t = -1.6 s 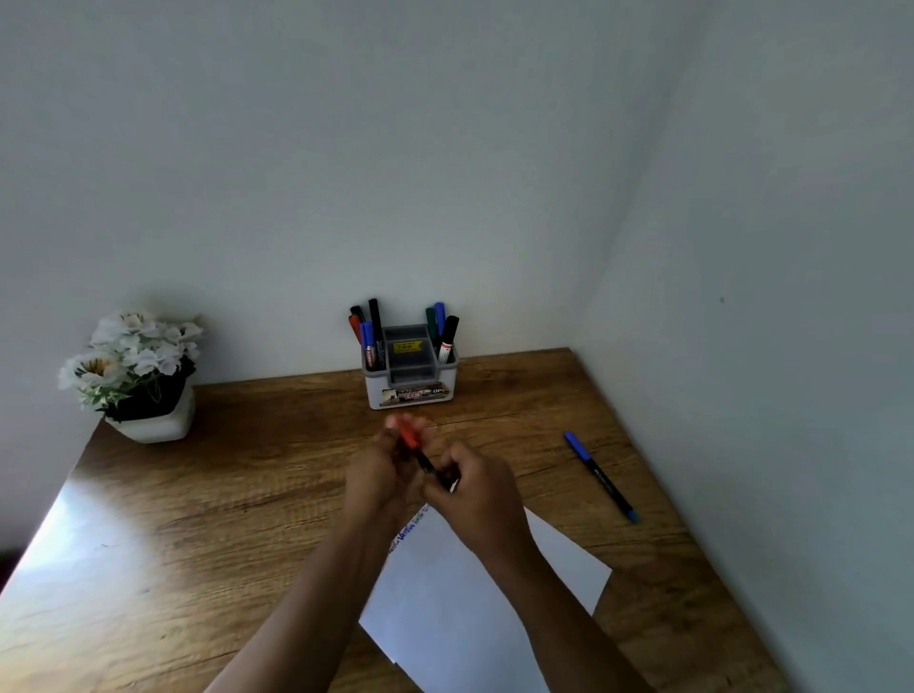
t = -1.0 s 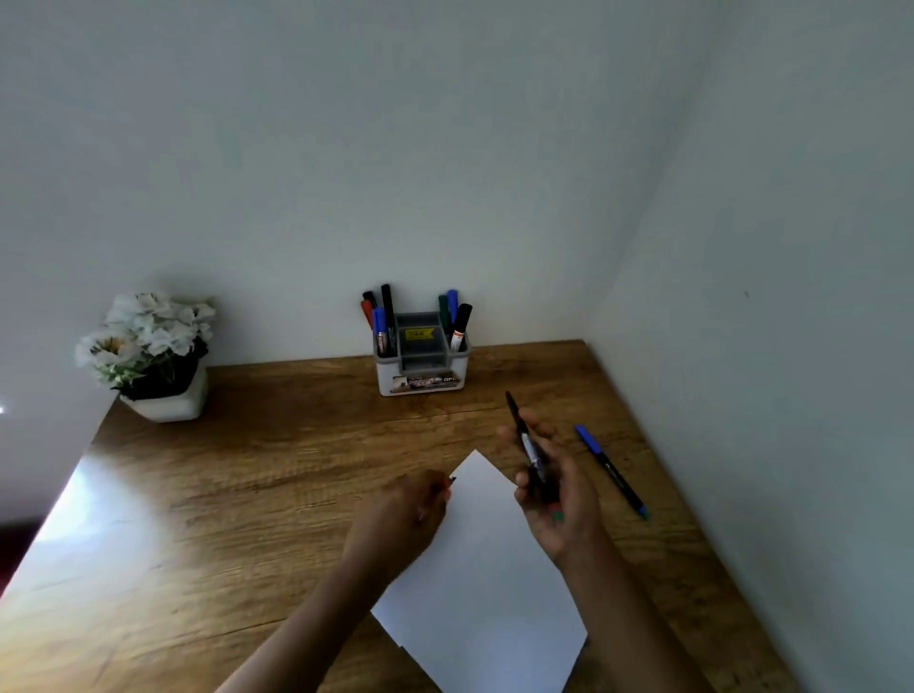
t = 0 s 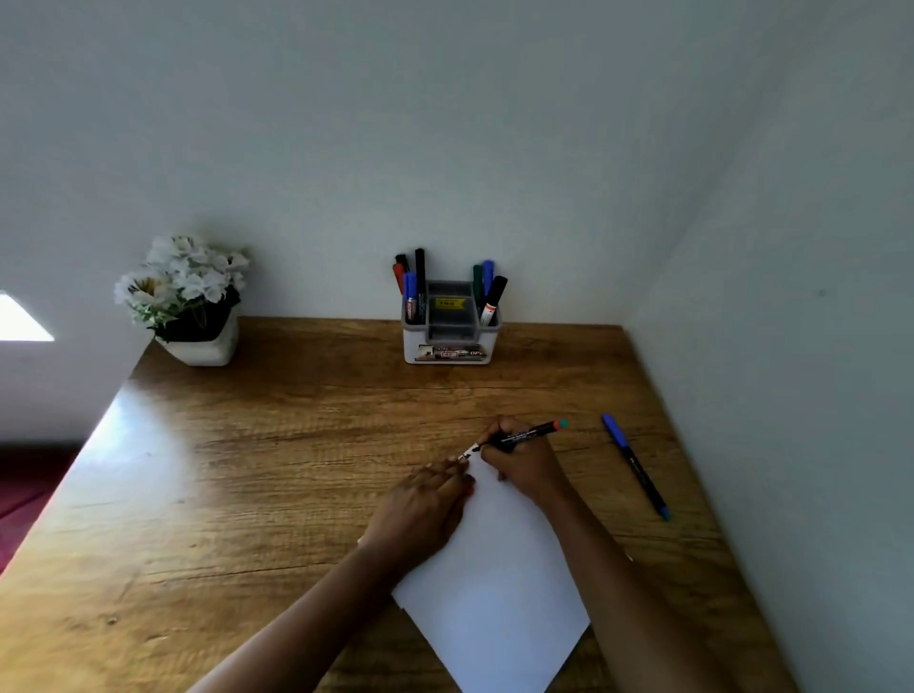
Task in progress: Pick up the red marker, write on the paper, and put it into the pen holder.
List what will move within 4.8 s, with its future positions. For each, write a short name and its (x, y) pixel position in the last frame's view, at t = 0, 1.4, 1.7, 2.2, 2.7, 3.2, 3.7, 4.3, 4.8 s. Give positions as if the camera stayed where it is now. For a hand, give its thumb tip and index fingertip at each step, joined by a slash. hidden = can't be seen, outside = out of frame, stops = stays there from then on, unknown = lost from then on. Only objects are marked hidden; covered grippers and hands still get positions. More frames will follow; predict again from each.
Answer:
red marker with black barrel: (523, 436) (528, 427) (524, 431) (523, 432) (524, 432) (526, 430) (527, 430) (550, 418) (533, 445)
red marker cap: (468, 483) (468, 487) (469, 488) (468, 489) (468, 489) (470, 488) (470, 488) (469, 488) (429, 424)
left hand: (465, 498)/(469, 486) (463, 497)/(469, 486) (463, 496)/(468, 487) (462, 497)/(469, 486) (462, 497)/(469, 486) (463, 494)/(469, 483) (463, 496)/(470, 484) (465, 489)/(474, 471) (424, 416)/(441, 417)
right hand: (484, 451)/(482, 446) (485, 437)/(483, 438) (484, 447)/(480, 446) (485, 447)/(480, 446) (485, 444)/(482, 441) (484, 441)/(482, 438) (487, 439)/(485, 441) (507, 419)/(503, 422) (489, 430)/(482, 425)

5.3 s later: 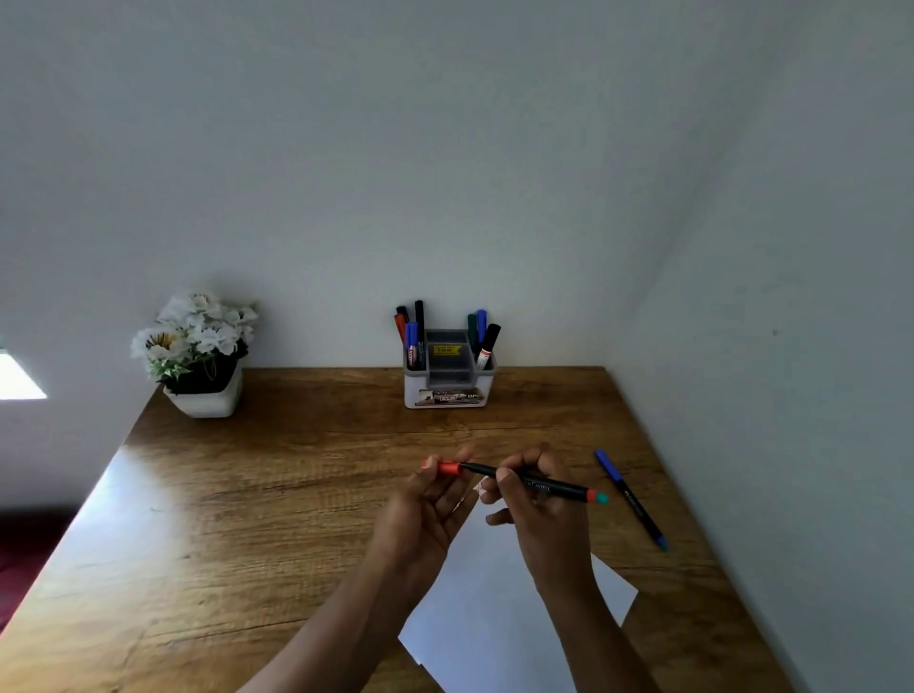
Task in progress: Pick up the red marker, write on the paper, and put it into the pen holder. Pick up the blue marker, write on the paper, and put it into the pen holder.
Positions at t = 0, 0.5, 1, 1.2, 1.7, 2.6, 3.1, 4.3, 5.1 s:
red marker with black barrel: (526, 483) (517, 482) (507, 474) (502, 446) (503, 339) (488, 348) stops
blue marker with black barrel: (631, 500) (631, 500) (631, 500) (631, 500) hidden hidden (615, 500) (479, 510) (559, 466)
red marker cap: (443, 467) (462, 471) (467, 441) (502, 395) (517, 317) (490, 332) stops
blue marker cap: (608, 466) (608, 466) (608, 466) (608, 466) hidden hidden (594, 472) (341, 408) hidden
left hand: (436, 460)/(464, 456) (463, 462)/(484, 468) (456, 435)/(479, 430) (447, 402)/(441, 381) (441, 415)/(419, 357) (451, 420)/(421, 361) (457, 481)/(435, 440) (330, 393)/(343, 397) (487, 529)/(487, 497)
right hand: (498, 468)/(499, 470) (483, 469)/(488, 467) (517, 457)/(490, 463) (498, 445)/(490, 440) (496, 344)/(506, 329) (534, 386)/(548, 364) (610, 497)/(617, 494) (460, 500)/(464, 499) (522, 458)/(516, 457)

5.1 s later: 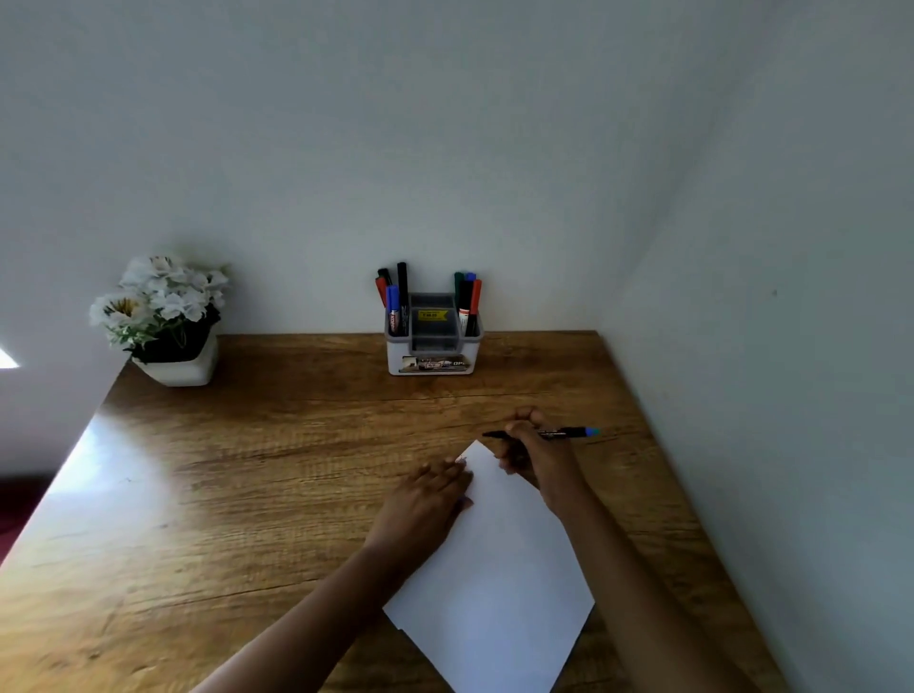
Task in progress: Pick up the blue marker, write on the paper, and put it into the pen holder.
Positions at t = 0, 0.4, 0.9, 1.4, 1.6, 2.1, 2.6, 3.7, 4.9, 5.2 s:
blue marker with black barrel: (543, 434) (519, 428) (512, 428) (514, 426) (514, 426) (516, 425) (516, 425) (518, 421) (473, 476) (459, 479)
blue marker cap: hidden hidden (456, 498) (456, 501) (456, 500) (456, 498) (455, 498) (457, 497) (390, 439) (384, 437)
left hand: (469, 497)/(471, 464) (466, 496)/(469, 456) (465, 495)/(467, 454) (465, 495)/(469, 455) (468, 493)/(469, 453) (466, 489)/(469, 451) (470, 491)/(469, 454) (467, 489)/(468, 452) (375, 413)/(404, 412) (373, 413)/(395, 413)
right hand: (507, 425)/(500, 425) (483, 450)/(479, 443) (478, 448)/(477, 446) (481, 447)/(479, 445) (481, 448)/(479, 446) (482, 444)/(480, 443) (484, 441)/(481, 442) (487, 432)/(486, 434) (429, 465)/(436, 465) (413, 469)/(422, 460)

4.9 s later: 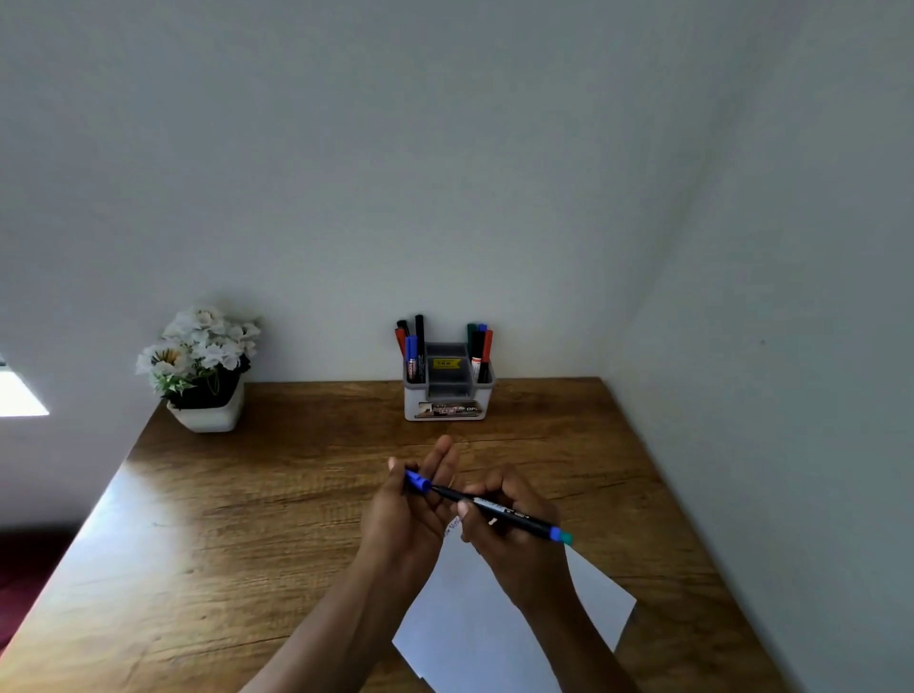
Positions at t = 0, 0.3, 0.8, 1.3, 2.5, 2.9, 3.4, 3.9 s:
blue marker with black barrel: (500, 512) (484, 517) (471, 504) (408, 492) (505, 337) (490, 346) (490, 368) (486, 366)
blue marker cap: (416, 480) (411, 478) (415, 476) hidden (520, 308) (488, 323) (489, 355) (489, 348)
left hand: (400, 455)/(427, 454) (398, 455)/(420, 455) (405, 455)/(434, 446) (454, 471)/(498, 464) (434, 438)/(428, 391) (427, 442)/(426, 388) (425, 448)/(426, 390) (435, 453)/(415, 391)
right hand: (458, 502)/(465, 502) (443, 507)/(451, 498) (436, 493)/(445, 482) (415, 497)/(416, 488) (498, 337)/(506, 330) (480, 360)/(498, 308) (480, 367)/(497, 337) (479, 394)/(503, 354)

